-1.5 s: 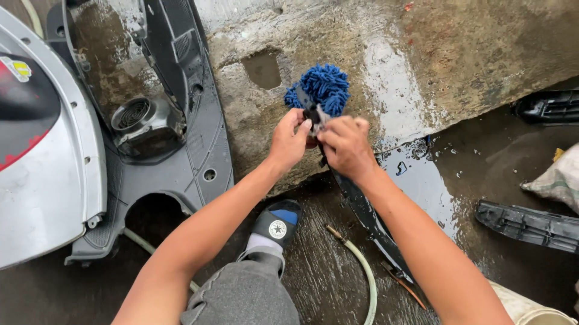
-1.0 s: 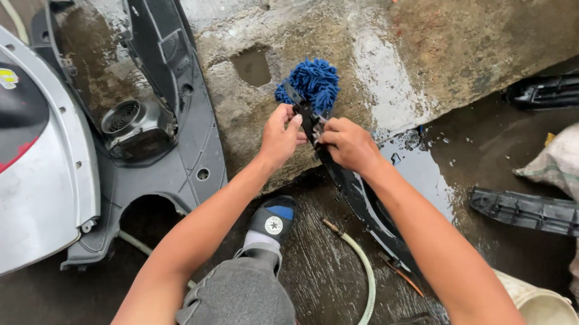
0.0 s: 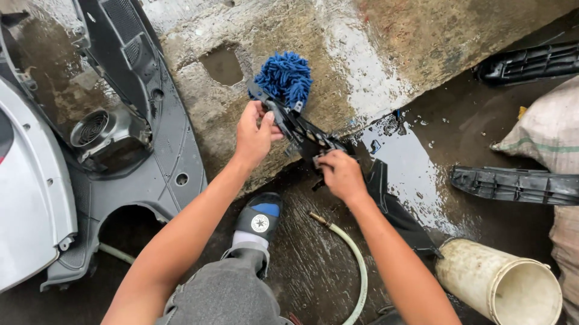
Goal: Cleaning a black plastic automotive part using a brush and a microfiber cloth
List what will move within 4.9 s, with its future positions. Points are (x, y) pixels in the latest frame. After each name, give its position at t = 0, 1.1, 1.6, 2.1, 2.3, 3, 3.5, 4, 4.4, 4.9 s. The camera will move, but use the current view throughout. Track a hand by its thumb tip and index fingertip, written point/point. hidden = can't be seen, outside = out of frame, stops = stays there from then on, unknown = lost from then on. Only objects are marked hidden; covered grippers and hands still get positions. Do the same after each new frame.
long black plastic fairing panel: (344, 158) (358, 174) (357, 185) (347, 175) (344, 167) (363, 182) (366, 188) (346, 164) (343, 169) (344, 173)
small gray rag: (318, 162) (318, 132) (320, 153) (354, 192) (348, 183) (331, 127) (340, 135) (340, 170) (346, 182) (350, 195)
left hand: (268, 113)/(268, 107) (285, 108)/(283, 108) (282, 114)/(282, 107) (277, 111)/(276, 107) (279, 112)/(280, 105) (293, 124)/(286, 113) (295, 126)/(288, 116) (294, 124)/(286, 114) stops
right hand: (323, 165)/(319, 162) (316, 140)/(319, 133) (316, 162)/(314, 153) (353, 215)/(345, 190) (348, 198)/(343, 183) (312, 139)/(316, 128) (322, 145)/(326, 133) (332, 176)/(336, 168) (342, 201)/(335, 183) (350, 214)/(345, 192)

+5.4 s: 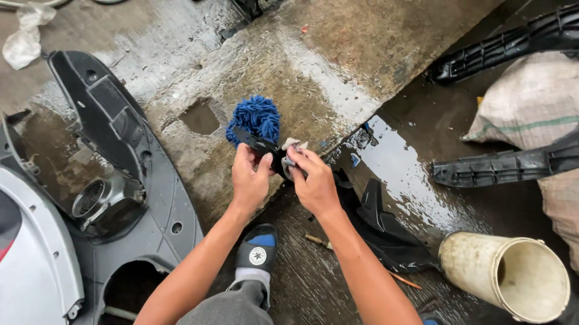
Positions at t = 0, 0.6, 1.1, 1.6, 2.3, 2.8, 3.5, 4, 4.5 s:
long black plastic fairing panel: (346, 194) (336, 195) (305, 191) (323, 183) (298, 195) (308, 199) (336, 200) (320, 202) (320, 203)
small gray rag: (292, 152) (281, 145) (294, 135) (236, 124) (245, 130) (305, 130) (292, 169) (342, 211) (404, 208)
left hand: (266, 155)/(260, 150) (267, 155)/(260, 152) (266, 156)/(260, 153) (270, 157)/(262, 154) (271, 158)/(264, 154) (268, 155)/(263, 151) (268, 155)/(263, 150) (267, 157)/(264, 140) (260, 143)/(257, 150)
right hand: (290, 167)/(286, 151) (270, 151)/(281, 131) (303, 113)/(291, 120) (223, 127)/(217, 119) (229, 108)/(236, 130) (295, 130)/(301, 118) (291, 181)/(289, 161) (341, 212)/(336, 197) (413, 209)/(425, 185)

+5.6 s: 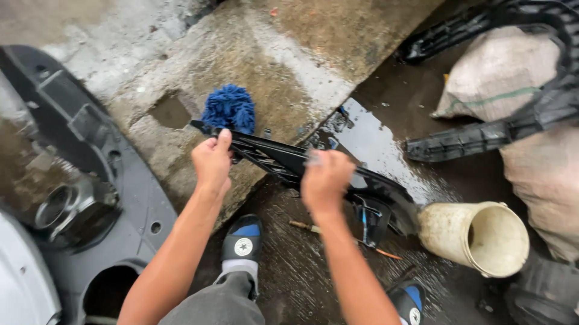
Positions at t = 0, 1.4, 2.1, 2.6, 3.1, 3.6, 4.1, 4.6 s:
long black plastic fairing panel: (297, 164) (299, 186) (317, 202) (332, 202) (369, 216) stops
small gray rag: (313, 160) (526, 236) hidden hidden hidden hidden hidden hidden
blue chenille microfiber mitt: (229, 110) (229, 110) (229, 110) (230, 112) (260, 99) (447, 121) (413, 153) (417, 148)
left hand: (226, 132)/(228, 143) (204, 152)/(207, 159) (207, 159)/(211, 165) (251, 124)/(214, 122) (269, 102)/(271, 101) (477, 116)/(468, 77) (425, 134)/(426, 143) (438, 109)/(431, 119)
right hand: (316, 160)/(314, 154) (527, 241)/(515, 224) (404, 245)/(386, 207) (411, 207)/(407, 195) (414, 178)/(407, 166) (471, 122)/(465, 116) (442, 131)/(432, 141) (448, 135)/(439, 136)

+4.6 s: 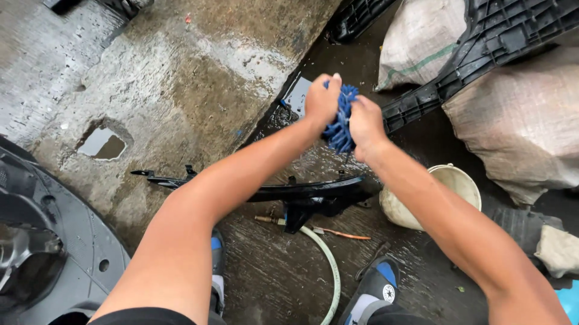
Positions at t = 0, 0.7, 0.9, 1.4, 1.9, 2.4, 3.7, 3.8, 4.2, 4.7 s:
long black plastic fairing panel: (276, 193) (276, 193) (276, 193) (276, 193) (276, 193) (276, 193) (255, 170) (259, 172) (265, 172) (264, 170)
blue chenille microfiber mitt: (342, 119) (350, 118) (344, 117) (342, 123) (328, 132) (359, 152) (335, 160) (324, 160) (321, 158) (347, 183)
left hand: (338, 76)/(337, 87) (347, 100)/(350, 109) (335, 87)/(339, 96) (334, 86)/(334, 97) (301, 80)/(351, 115) (266, 196)/(278, 180) (258, 192)/(259, 159) stops
right hand: (349, 100)/(341, 102) (361, 88)/(348, 98) (352, 98)/(341, 110) (347, 99)/(336, 112) (310, 172)/(319, 104) (350, 157)/(351, 135) (327, 162)/(332, 157) (310, 162)/(318, 158) (311, 159)/(315, 153) (348, 171)/(354, 170)

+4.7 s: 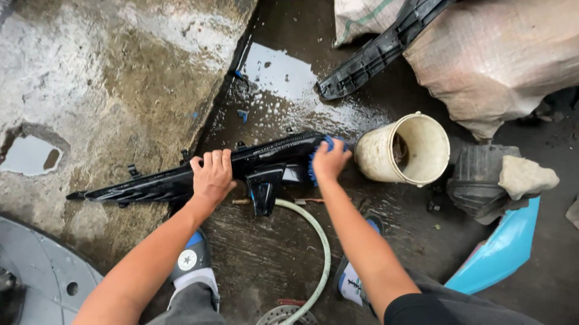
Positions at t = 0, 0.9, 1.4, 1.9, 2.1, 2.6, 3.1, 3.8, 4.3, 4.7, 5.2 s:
long black plastic fairing panel: (231, 168) (185, 189) (166, 200) (167, 198) (178, 198) (146, 215) (39, 260) (32, 261) (73, 240) (41, 259) (74, 246)
blue chenille microfiber mitt: (324, 155) (269, 171) (268, 206) (260, 194) (269, 196) (310, 159) (224, 162) (207, 172) (130, 191) (126, 193) (111, 201)
left hand: (230, 185)/(225, 150) (229, 187)/(222, 151) (227, 186)/(226, 150) (228, 186)/(225, 151) (230, 189)/(223, 150) (211, 211)/(194, 159) (131, 218)/(120, 196) (113, 213)/(104, 196) (99, 212)/(86, 202) (98, 214)/(86, 207) (92, 215)/(87, 207)
right hand: (323, 143)/(329, 141) (256, 183)/(252, 166) (266, 224)/(250, 212) (258, 211)/(247, 197) (273, 209)/(263, 194) (304, 159)/(303, 142) (220, 172)/(212, 160) (211, 182)/(198, 171) (118, 208)/(103, 202) (114, 209)/(105, 202) (94, 217)/(85, 204)

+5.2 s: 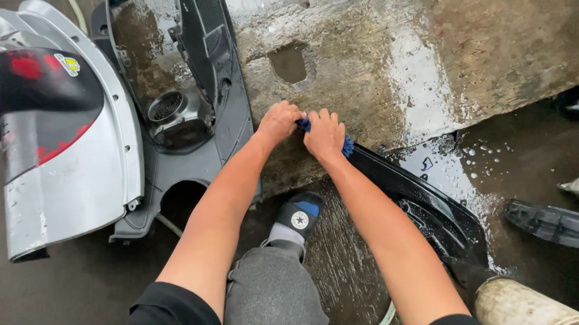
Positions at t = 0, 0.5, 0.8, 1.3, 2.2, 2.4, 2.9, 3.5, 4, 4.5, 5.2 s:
long black plastic fairing panel: (389, 178) (391, 180) (395, 185) (391, 177) (399, 184) (404, 186) (405, 188) (398, 187) (401, 185) (395, 176) (411, 174)
blue chenille microfiber mitt: (326, 135) (354, 169) (334, 154) (400, 192) (424, 197) (460, 226) (492, 266) (493, 260) (479, 231) (516, 235) (530, 288)
left hand: (295, 126)/(299, 120) (307, 131)/(301, 119) (312, 136)/(306, 120) (315, 132)/(313, 120) (320, 129)/(314, 117) (323, 131)/(315, 119) (327, 132)/(323, 118) (325, 132)/(322, 116) (323, 132)/(322, 121) (392, 194)/(412, 163) (429, 215)/(424, 213)
right hand: (307, 133)/(313, 121) (339, 178)/(339, 167) (316, 155)/(315, 137) (397, 182)/(403, 174) (422, 183)/(429, 176) (464, 210)/(472, 205) (514, 255)/(514, 257) (504, 249)/(517, 249) (476, 215)/(495, 216) (540, 220)/(520, 210) (558, 285)/(554, 260)

